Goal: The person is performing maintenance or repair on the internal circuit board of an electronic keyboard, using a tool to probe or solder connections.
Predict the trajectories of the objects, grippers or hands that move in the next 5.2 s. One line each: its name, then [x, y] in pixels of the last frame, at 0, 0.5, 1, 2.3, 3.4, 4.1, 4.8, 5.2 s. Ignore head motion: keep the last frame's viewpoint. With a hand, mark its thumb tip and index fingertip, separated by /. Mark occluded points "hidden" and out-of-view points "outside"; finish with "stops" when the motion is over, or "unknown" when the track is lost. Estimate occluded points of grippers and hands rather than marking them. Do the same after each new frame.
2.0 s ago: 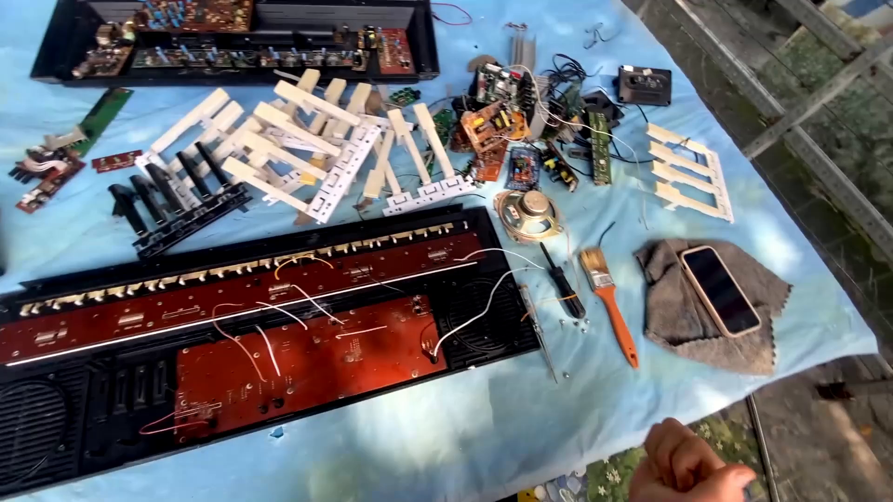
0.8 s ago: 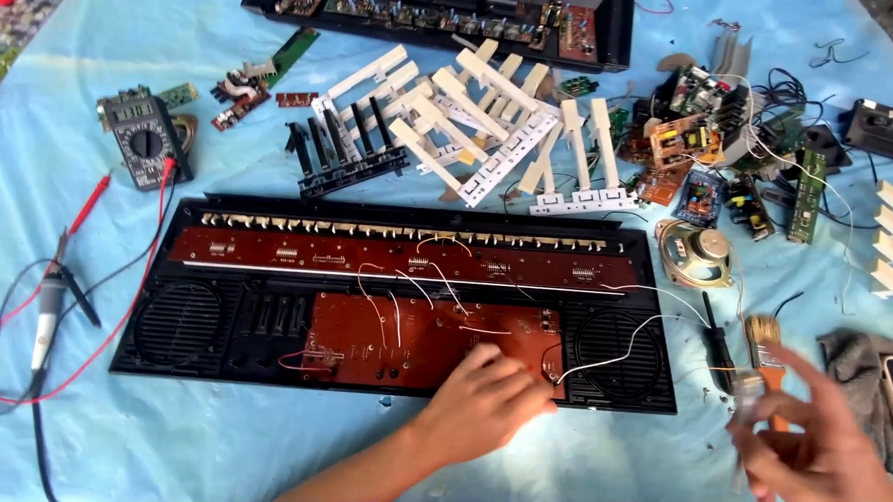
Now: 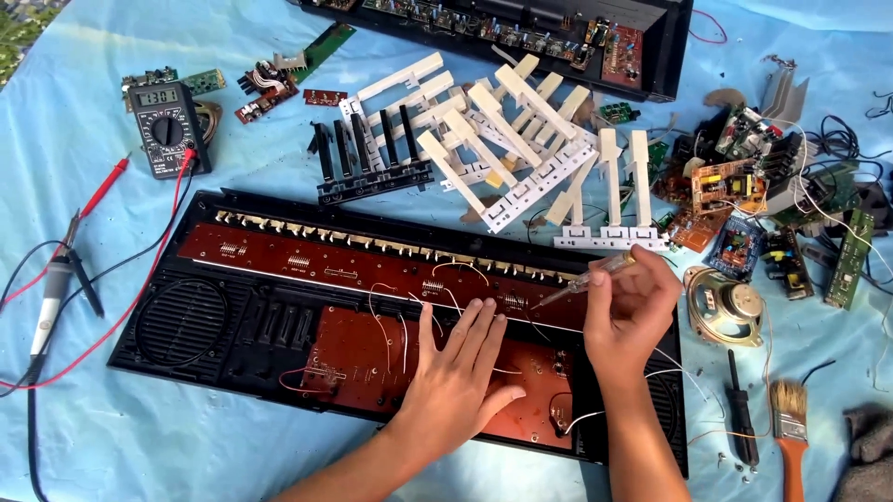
right hand: [601, 274]/[637, 253] [610, 275]/[642, 257] [589, 281]/[620, 264] [577, 280]/[588, 258] [578, 275]/[582, 267] [585, 278]/[592, 241] [583, 278]/[590, 248] [582, 279]/[591, 253]

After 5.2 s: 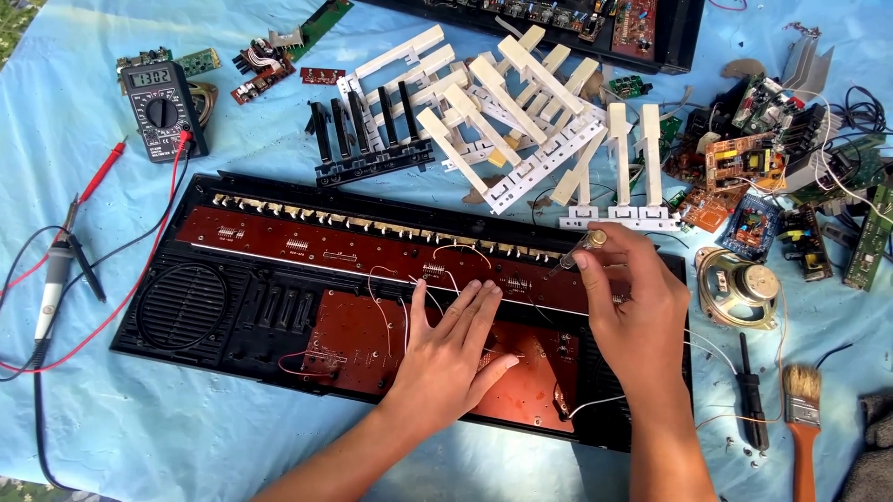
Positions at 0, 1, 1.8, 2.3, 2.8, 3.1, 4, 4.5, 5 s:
clear-handled tester screwdriver: [575, 254] [577, 253] [571, 260] [545, 269] [543, 268] [539, 274] [571, 267] [567, 271] [593, 266]
right hand: [584, 257]/[595, 230] [587, 257]/[594, 231] [575, 263]/[596, 251] [546, 276]/[566, 256] [545, 275]/[565, 256] [541, 280]/[560, 258] [571, 272]/[594, 254] [568, 273]/[587, 257] [590, 267]/[607, 267]

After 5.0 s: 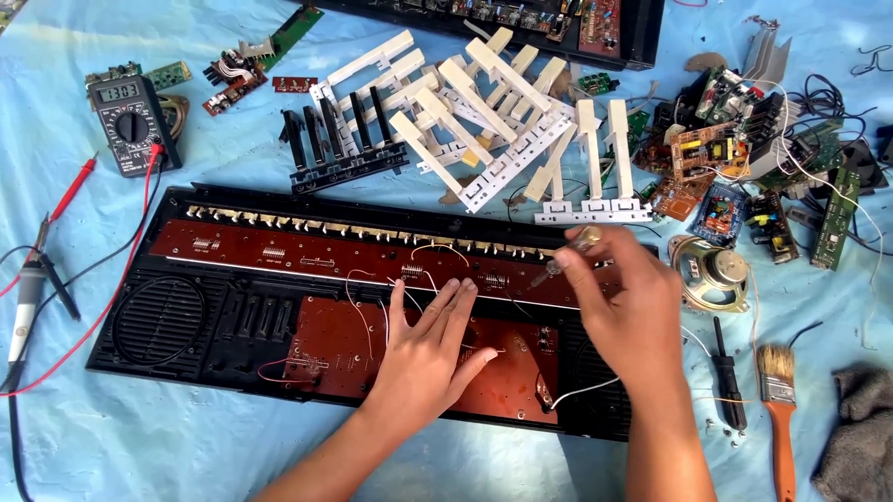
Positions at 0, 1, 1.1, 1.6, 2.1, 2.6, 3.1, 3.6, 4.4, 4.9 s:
clear-handled tester screwdriver: [562, 258] [602, 268] [598, 270] [601, 271] [600, 263] [648, 253] [644, 248] stops
right hand: [559, 259]/[576, 258] [598, 270]/[610, 264] [589, 272]/[615, 277] [609, 279]/[596, 250] [598, 279]/[604, 261] [649, 242]/[679, 233] [641, 241]/[669, 230] [636, 240]/[663, 230] [654, 247]/[651, 219] [655, 247]/[651, 219]

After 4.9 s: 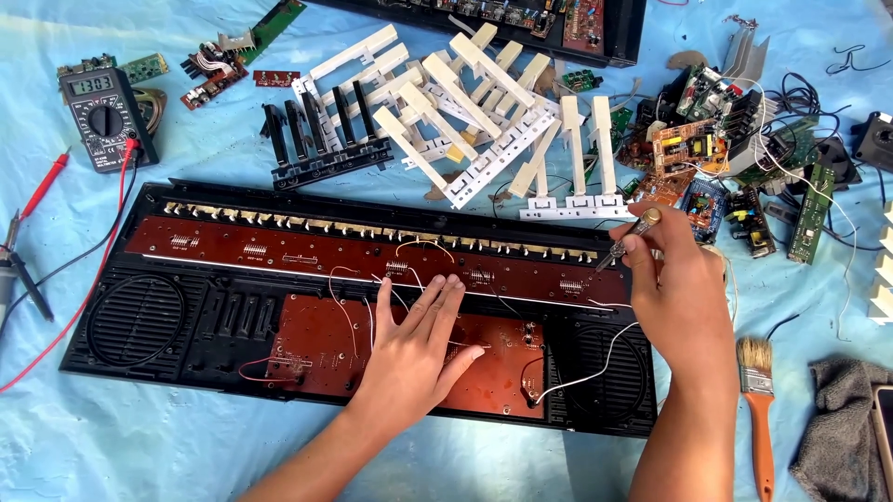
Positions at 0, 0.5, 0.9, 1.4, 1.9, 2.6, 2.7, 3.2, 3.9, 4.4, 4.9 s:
clear-handled tester screwdriver: [625, 243] [624, 243] [616, 248] [624, 246] [624, 247] [597, 245] [597, 243] [592, 243] [588, 248] [617, 248] [607, 324]
right hand: [637, 242]/[633, 215] [633, 243]/[630, 214] [615, 247]/[634, 241] [627, 245]/[635, 236] [617, 240]/[657, 246] [592, 241]/[610, 242] [593, 241]/[604, 236] [587, 246]/[604, 230] [580, 253]/[595, 252] [605, 254]/[609, 246] [607, 331]/[651, 284]

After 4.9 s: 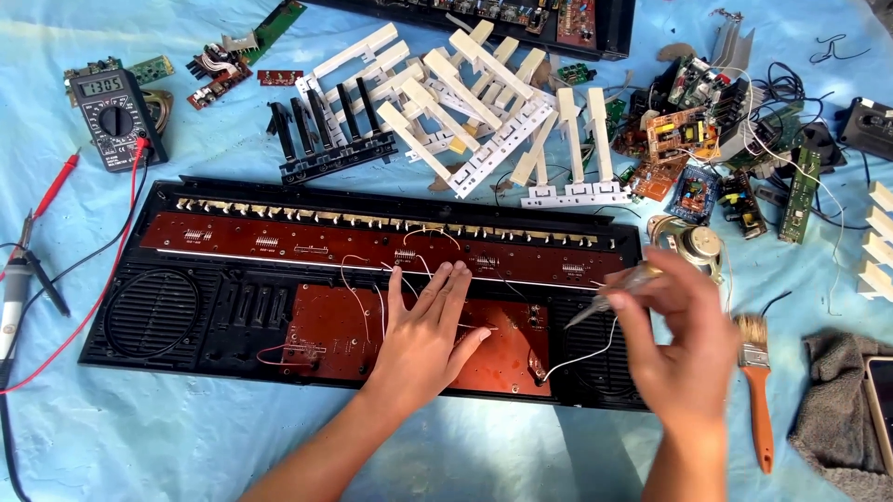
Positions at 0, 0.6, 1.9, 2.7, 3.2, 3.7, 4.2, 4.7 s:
clear-handled tester screwdriver: [614, 294] [557, 303] [547, 312] [530, 305] [535, 303] [530, 306] [522, 317] [532, 310]
left hand: [490, 331]/[467, 272] [490, 328]/[468, 272] [493, 349]/[466, 273] [499, 343]/[472, 270] [499, 340]/[471, 270] [497, 342]/[473, 270] [493, 346]/[470, 271] [498, 354]/[471, 276]
right hand: [614, 301]/[655, 254] [563, 307]/[596, 279] [539, 318]/[553, 301] [523, 313]/[523, 288] [532, 314]/[534, 284] [526, 310]/[523, 294] [514, 311]/[518, 303] [534, 320]/[529, 299]

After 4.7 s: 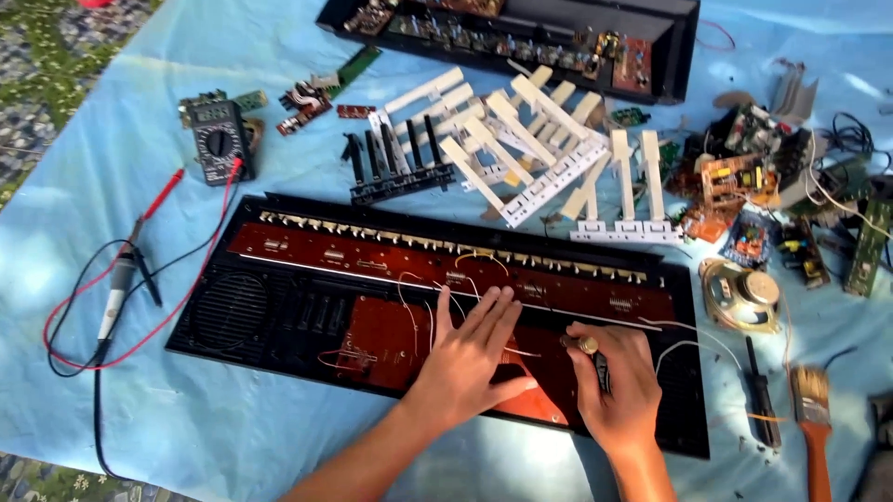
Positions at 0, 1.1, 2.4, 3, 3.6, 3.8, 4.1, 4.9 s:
clear-handled tester screwdriver: [576, 343] [558, 347] [559, 351] [549, 351] [532, 352] [529, 352] [540, 337] [532, 359]
left hand: [539, 383]/[517, 305] [536, 384]/[516, 307] [535, 385]/[517, 309] [536, 384]/[516, 311] [530, 384]/[516, 312] [530, 376]/[514, 311] [521, 351]/[513, 308] [536, 383]/[517, 315]
right hand: [578, 353]/[574, 332] [560, 356]/[552, 336] [561, 356]/[560, 339] [556, 359]/[546, 333] [528, 355]/[516, 337] [519, 354]/[519, 335] [531, 342]/[527, 322] [532, 364]/[524, 344]

